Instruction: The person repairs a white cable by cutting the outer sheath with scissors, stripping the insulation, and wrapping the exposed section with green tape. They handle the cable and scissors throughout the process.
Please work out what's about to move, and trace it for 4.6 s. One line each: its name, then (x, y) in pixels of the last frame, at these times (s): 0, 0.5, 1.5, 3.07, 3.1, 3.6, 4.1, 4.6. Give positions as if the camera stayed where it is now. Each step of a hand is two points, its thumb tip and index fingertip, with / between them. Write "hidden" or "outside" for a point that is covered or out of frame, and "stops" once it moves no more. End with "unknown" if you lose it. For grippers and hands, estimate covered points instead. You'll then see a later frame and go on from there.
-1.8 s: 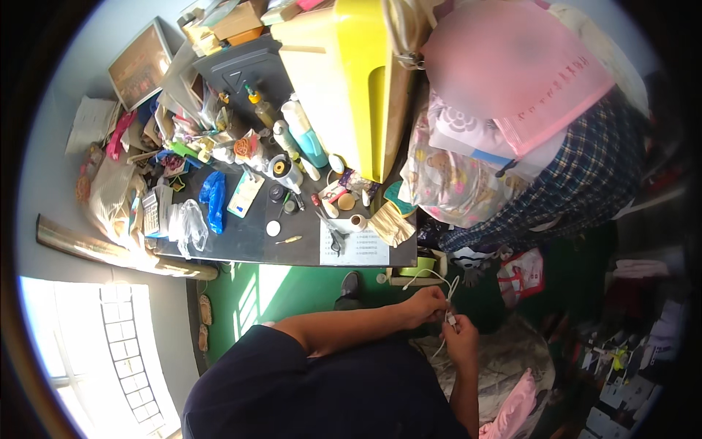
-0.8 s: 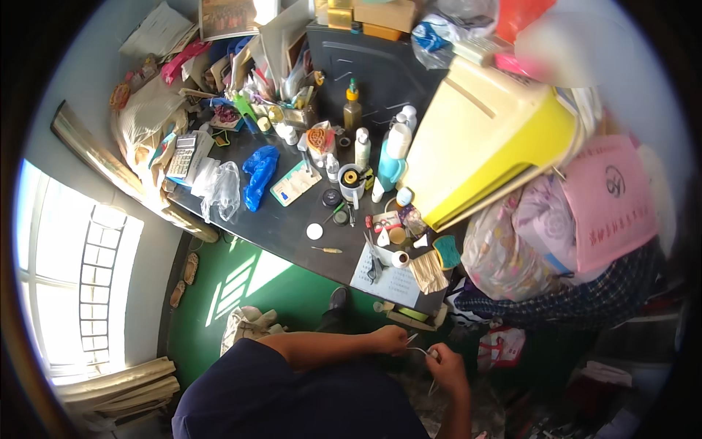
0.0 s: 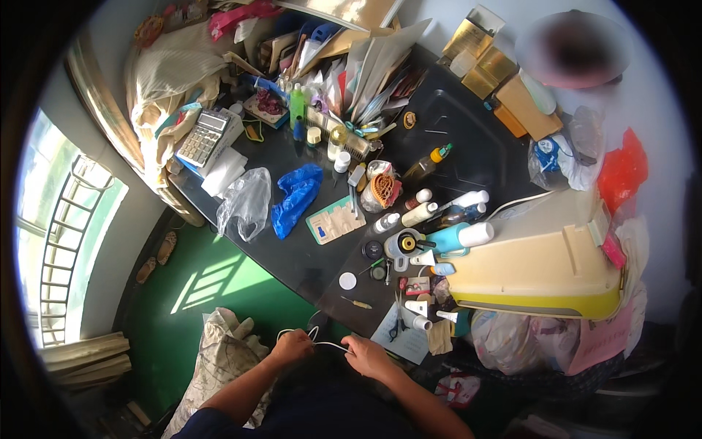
white cable: (316, 340) (314, 337) (303, 350) (318, 296) (322, 294) (361, 287) (396, 320) (409, 344)
small scissors with light blue handles: (355, 130) (355, 130) (356, 131) (402, 378) (406, 381) (422, 422) outside outside
left hand: (311, 344)/(308, 345) (287, 342)/(284, 344) (275, 354)/(272, 357) (324, 355)/(318, 360) (329, 358)/(323, 363) (413, 401)/(405, 405) (462, 424)/(454, 427) (474, 435)/(467, 438)
right hand: (347, 354)/(346, 344) (331, 324)/(331, 316) (364, 135)/(369, 132) (398, 378)/(405, 370) (401, 381)/(408, 373) (415, 423)/(410, 416) outside outside

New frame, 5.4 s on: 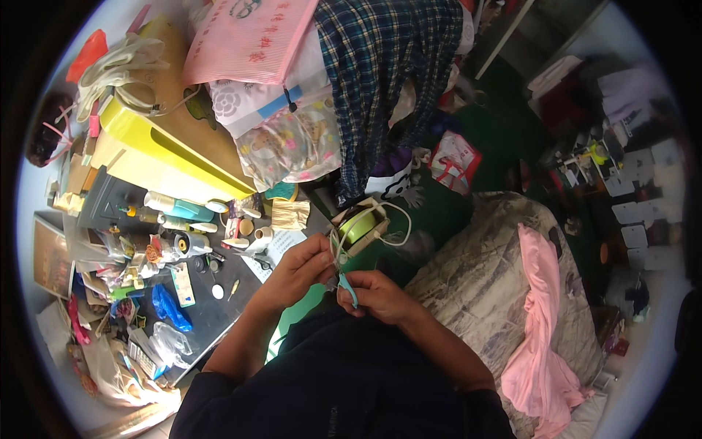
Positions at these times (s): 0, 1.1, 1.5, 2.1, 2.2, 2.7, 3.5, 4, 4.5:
white cable: (362, 219) (378, 260) stops
small scissors with light blue handles: (346, 285) (432, 271) (435, 276) (440, 266) (443, 265) (441, 267) (440, 291) (439, 291) (416, 270)
left hand: (330, 254)/(332, 264) (378, 229)/(376, 237) (396, 234)/(394, 240) (443, 251)/(441, 254) (445, 252)/(444, 254) (446, 254)/(443, 254) (360, 237)/(359, 236) (357, 223)/(356, 210) (383, 252)/(384, 251)
right hand: (342, 293)/(344, 301) (425, 273)/(420, 275) (431, 278)/(428, 283) (441, 270)/(442, 273) (445, 270)/(446, 273) (442, 274)/(446, 276) (440, 295)/(445, 296) (439, 295)/(444, 295) (417, 275)/(422, 272)

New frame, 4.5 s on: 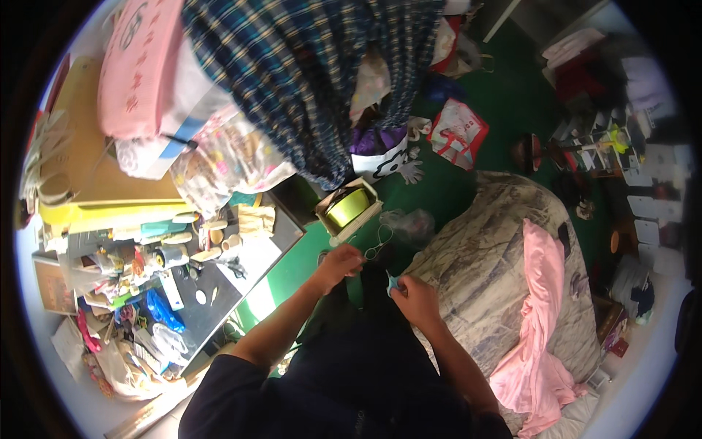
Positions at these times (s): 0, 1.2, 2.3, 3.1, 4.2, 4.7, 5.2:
white cable: (377, 245) (377, 245) (377, 245) (377, 245) (371, 248) (371, 253) (378, 272)
small scissors with light blue handles: (392, 283) (146, 299) hidden hidden hidden hidden hidden
left hand: (358, 259)/(360, 256) (146, 306)/(148, 305) (141, 286)/(142, 282) (241, 291)/(243, 289) (289, 298)/(289, 299) (317, 294)/(317, 293) (367, 225)/(374, 229)
right hand: (392, 289)/(399, 285) (287, 299)/(287, 288) (302, 296)/(306, 286) (347, 300)/(353, 294) (366, 251)/(368, 248) (362, 269)/(366, 268) (377, 300)/(376, 295)

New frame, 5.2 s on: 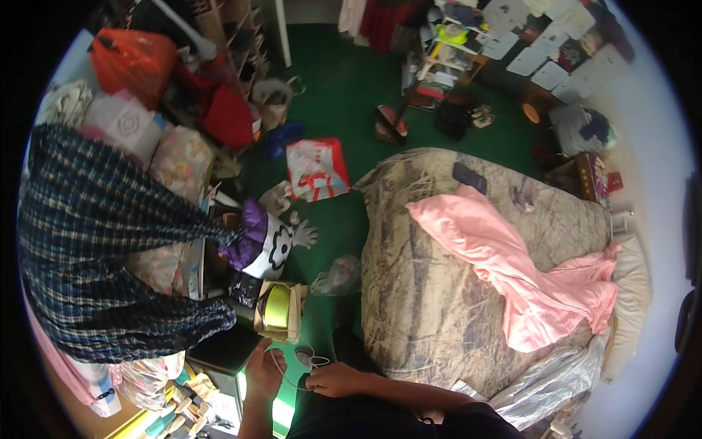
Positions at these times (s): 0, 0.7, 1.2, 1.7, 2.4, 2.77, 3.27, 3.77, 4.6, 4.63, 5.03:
white cable: (296, 373) (295, 344) (302, 339) (308, 341) (310, 353) (283, 369) (259, 411) outside outside outside outside
left hand: (257, 347)/(269, 342) (293, 356)/(293, 351) (309, 364)/(310, 360) (310, 348)/(308, 344) (310, 367)/(316, 357) (267, 381)/(295, 384) outside outside outside outside outside
right hand: (318, 391)/(314, 387) (301, 357)/(297, 345) (309, 348)/(306, 345) (321, 353)/(319, 350) (321, 349)/(317, 343) (300, 364)/(294, 358) (285, 403)/(281, 396) outside outside outside outside

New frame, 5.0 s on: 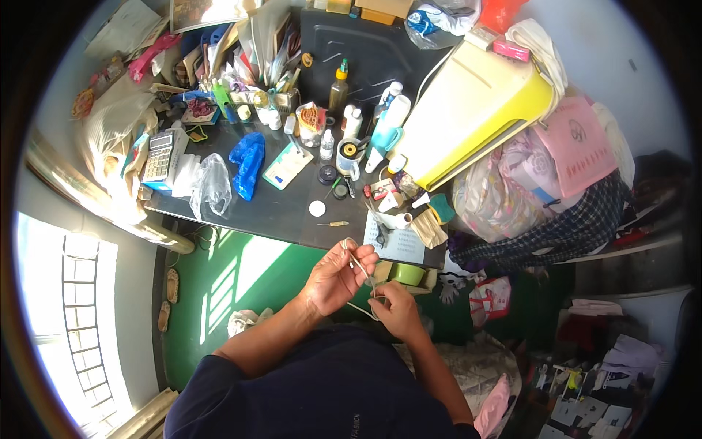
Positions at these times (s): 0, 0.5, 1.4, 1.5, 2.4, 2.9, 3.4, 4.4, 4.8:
white cable: (364, 280) (368, 291) (384, 298) (384, 299) (385, 301) (383, 303) (383, 299) (380, 301) (376, 302)
left hand: (345, 252)/(353, 248) (366, 261)/(369, 257) (372, 301)/(374, 294) (373, 304)/(374, 296) (374, 300)/(377, 300) (373, 292)/(373, 299) (379, 295)/(379, 301) (377, 305)/(372, 313) (379, 301)/(374, 307)
right hand: (374, 300)/(377, 294) (380, 304)/(377, 299) (395, 289)/(394, 285) (398, 287)/(396, 283) (398, 299)/(399, 293) (394, 294)/(404, 293) (397, 292)/(404, 293) (419, 284)/(422, 259) (384, 303)/(383, 281)

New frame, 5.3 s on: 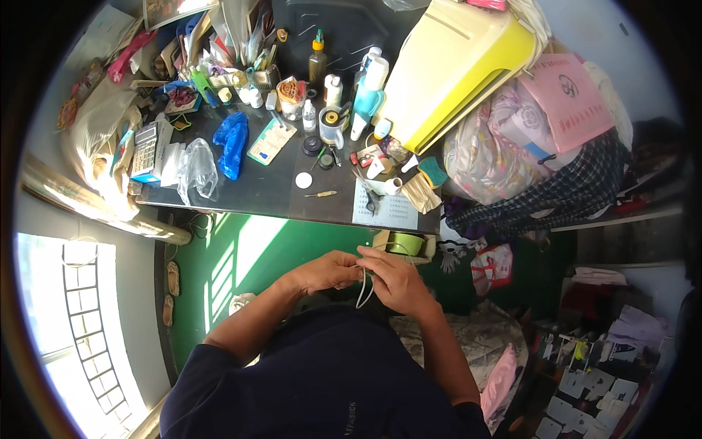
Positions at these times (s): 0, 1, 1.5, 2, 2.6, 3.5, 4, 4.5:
white cable: (363, 283) (351, 264) (362, 274) (338, 232) (332, 246) (275, 215) (233, 170) (231, 148)
left hand: (363, 274)/(360, 280) (349, 240)/(358, 247) (358, 266)/(362, 278) (326, 225)/(333, 229) (333, 241)/(340, 245) (266, 207)/(276, 210) (241, 170)/(254, 167) (248, 159)/(245, 159)
right hand: (375, 275)/(365, 260) (362, 291)/(364, 289) (379, 260)/(380, 251) (380, 272)/(375, 258) (344, 271)/(340, 264) (281, 203)/(279, 198) (239, 164)/(232, 156) (242, 136)/(234, 127)

